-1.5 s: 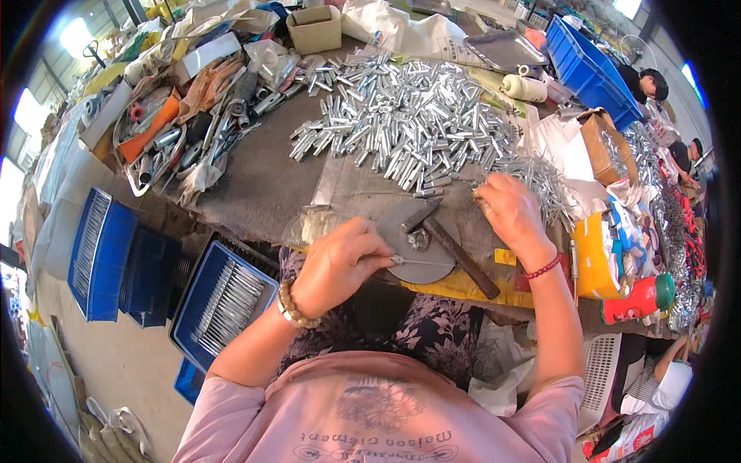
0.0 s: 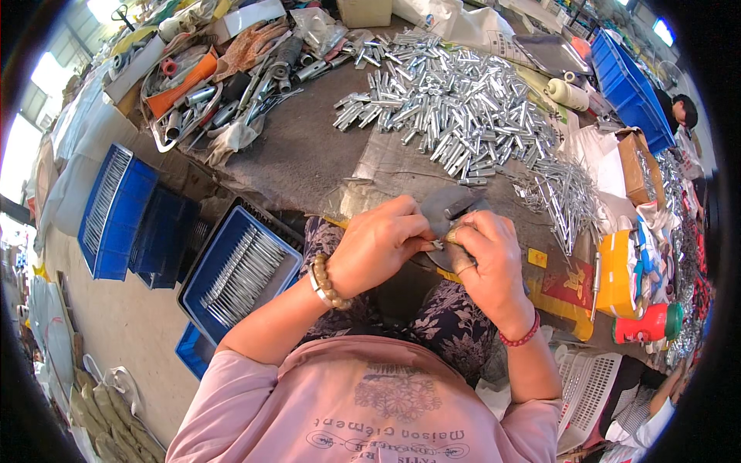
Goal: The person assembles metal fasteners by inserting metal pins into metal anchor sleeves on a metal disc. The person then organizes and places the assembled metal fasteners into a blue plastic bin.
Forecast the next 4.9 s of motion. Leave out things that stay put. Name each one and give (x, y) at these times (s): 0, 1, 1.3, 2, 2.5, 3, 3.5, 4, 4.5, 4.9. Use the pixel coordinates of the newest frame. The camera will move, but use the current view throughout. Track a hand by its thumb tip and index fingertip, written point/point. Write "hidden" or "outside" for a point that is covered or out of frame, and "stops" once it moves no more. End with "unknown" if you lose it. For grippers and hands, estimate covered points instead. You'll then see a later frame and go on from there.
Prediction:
hammer with dark handle: (469, 211) (483, 245) (492, 226) (503, 235) stops
metal sleeve fastener with pin: (439, 244) (446, 245) (448, 248) (436, 264) (348, 246) (215, 301) hidden hidden hidden hidden
handful of metal sleeves: hidden hidden hidden hidden hidden hidden hidden hidden (363, 117) (373, 148)
left hand: (424, 248)/(426, 238) (422, 247)/(425, 236) (423, 248)/(428, 235) (422, 264)/(415, 224) (346, 245)/(327, 212) (214, 295)/(203, 288) (208, 291)/(201, 288) (286, 173)/(279, 164) (374, 103)/(363, 96) (372, 139)/(370, 128)
right hand: (454, 250)/(454, 239) (496, 287)/(491, 250) (502, 258)/(497, 229) (431, 315)/(434, 299) (481, 262)/(486, 232) (486, 244)/(489, 221) (485, 246)/(486, 223) (459, 273)/(459, 252) (477, 287)/(473, 271) (469, 285)/(465, 269)

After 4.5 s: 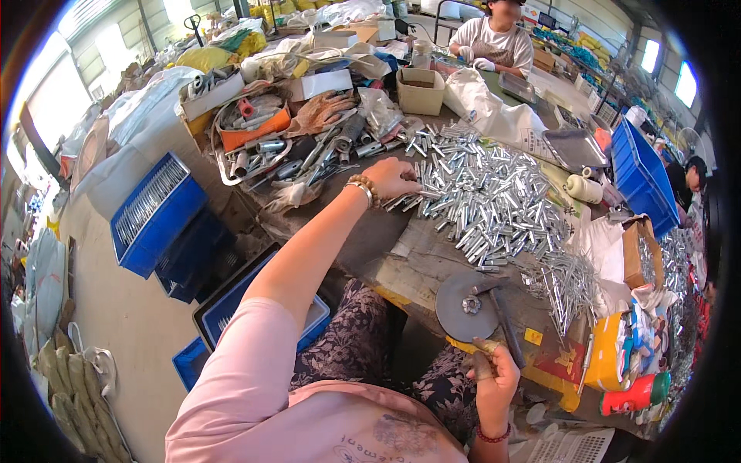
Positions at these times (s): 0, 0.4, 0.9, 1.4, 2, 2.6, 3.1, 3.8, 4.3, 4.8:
handful of metal sleeves: (405, 199) (411, 229) (438, 258) (425, 257) stops
metal anchor sleeve: hidden hidden hidden hidden (408, 185) (401, 205) (394, 224) (449, 307) (448, 314) (448, 314)
thin metal pin: hidden hidden hidden hidden hidden hidden hidden (532, 323) (464, 323) (463, 322)
left hand: (416, 188)/(408, 179) (410, 220)/(410, 210) (440, 246)/(443, 235) (396, 200)/(409, 193) (406, 192)/(406, 181) (416, 215)/(413, 204) (393, 230)/(394, 222) (435, 309)/(442, 299) (441, 315)/(443, 306) (439, 317)/(442, 308)
right hand: (477, 355)/(477, 341) (471, 353)/(469, 340) (471, 354)/(468, 342) (471, 356)/(468, 344) (467, 348)/(464, 338) (468, 354)/(469, 344) (547, 333)/(552, 324) (532, 335)/(540, 322) (479, 337)/(479, 330) (476, 335)/(476, 326)

